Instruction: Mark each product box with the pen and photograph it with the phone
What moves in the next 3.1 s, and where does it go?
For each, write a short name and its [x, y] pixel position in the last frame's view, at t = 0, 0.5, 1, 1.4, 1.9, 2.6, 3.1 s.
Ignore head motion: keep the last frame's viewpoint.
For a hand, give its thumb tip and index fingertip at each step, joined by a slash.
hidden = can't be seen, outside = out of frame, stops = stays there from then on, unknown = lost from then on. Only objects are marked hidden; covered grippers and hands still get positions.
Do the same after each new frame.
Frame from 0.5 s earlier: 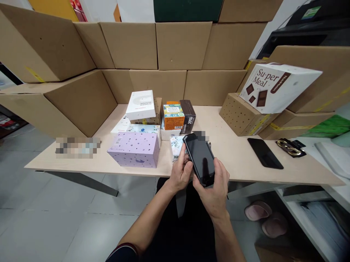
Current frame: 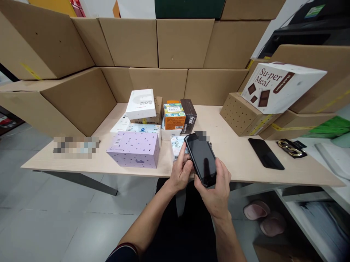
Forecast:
black rugged phone: [202, 159] [203, 159] [204, 159] [203, 158] [202, 157] [242, 155] [253, 156]
left hand: [191, 162]/[184, 142] [191, 162]/[185, 143] [190, 165]/[189, 148] [189, 164]/[188, 147] [189, 164]/[187, 146] [194, 169]/[196, 154] [200, 173]/[207, 162]
right hand: [196, 173]/[217, 158] [197, 172]/[218, 158] [196, 171]/[218, 157] [196, 171]/[217, 156] [195, 170]/[218, 154] [232, 164]/[255, 154] [243, 163]/[263, 157]

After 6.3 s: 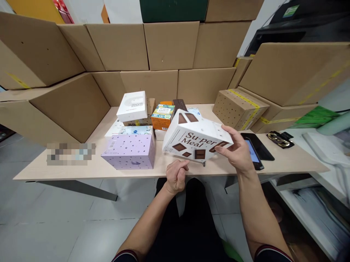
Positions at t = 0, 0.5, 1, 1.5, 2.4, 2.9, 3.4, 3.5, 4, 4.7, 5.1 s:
white Super Meal box: [197, 137] [190, 141] [190, 155] [189, 154] [190, 148] [193, 154] [190, 152] [190, 151] [188, 144] [208, 133] [208, 131]
black pen: [205, 162] [205, 162] [205, 162] [205, 162] [205, 162] [205, 162] [205, 162] [205, 162] [205, 162] [263, 130] [254, 107]
left hand: [182, 170]/[189, 161] [172, 159]/[159, 146] [159, 170]/[161, 149] [167, 168]/[164, 157] [173, 168]/[160, 152] [168, 177]/[165, 161] [176, 170]/[164, 154] [180, 172]/[169, 156] [198, 168]/[195, 156] [222, 157]/[223, 147] [228, 156]/[225, 148]
right hand: [213, 147]/[220, 127] [205, 148]/[209, 123] [209, 173]/[214, 147] [211, 170]/[214, 164] [211, 162]/[213, 152] [225, 158]/[216, 154] [216, 164]/[211, 159] [217, 165]/[213, 158] [215, 152]/[215, 149] [250, 126]/[252, 125] [224, 115]/[224, 121]

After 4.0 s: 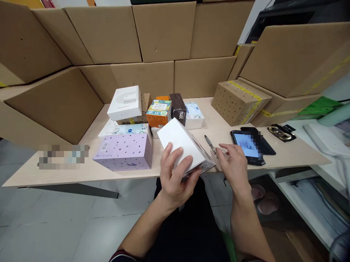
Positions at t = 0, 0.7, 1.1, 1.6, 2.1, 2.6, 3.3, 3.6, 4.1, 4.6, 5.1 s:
black rugged phone: [247, 146] [247, 146] [247, 146] [247, 146] [247, 146] [247, 146] [245, 144] [246, 145] [269, 152] hidden hidden
white Super Meal box: [185, 147] [208, 133] [208, 130] [205, 130] [205, 130] [207, 132] [205, 132] [205, 134] [199, 139] stops
black pen: [211, 145] [274, 134] [267, 108] [250, 107] [252, 107] [229, 142] [213, 160] stops
left hand: [197, 169]/[194, 159] [223, 158]/[225, 146] [229, 156]/[226, 147] [229, 156]/[227, 147] [229, 156]/[227, 147] [214, 146]/[215, 138] [196, 159]/[202, 152] [197, 160]/[204, 155] [222, 167]/[229, 156] [217, 135]/[245, 135] [200, 140]/[251, 140]
right hand: [215, 150]/[215, 146] [253, 123]/[255, 121] [226, 111]/[225, 117] [216, 115]/[216, 122] [217, 114]/[216, 122] [227, 138]/[220, 131] [235, 152]/[253, 143] [236, 152]/[254, 145] [252, 160]/[271, 145] [240, 177]/[258, 154] [211, 187]/[249, 162]

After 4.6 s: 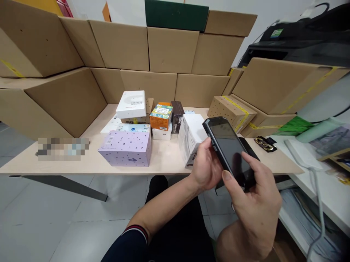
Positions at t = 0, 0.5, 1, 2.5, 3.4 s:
black rugged phone: [230, 153] [230, 154] [240, 153] [267, 151] [230, 150]
white Super Meal box: [191, 137] [191, 137] [191, 137] [191, 137] [199, 135]
left hand: [210, 135]/[232, 136] [197, 138]/[236, 140] [200, 133]/[233, 133] [242, 172]/[250, 147] [194, 158]/[186, 139]
right hand: [227, 169]/[241, 151] [203, 176]/[232, 154] [202, 177]/[236, 156] [246, 161]/[282, 156] [224, 159]/[237, 153]

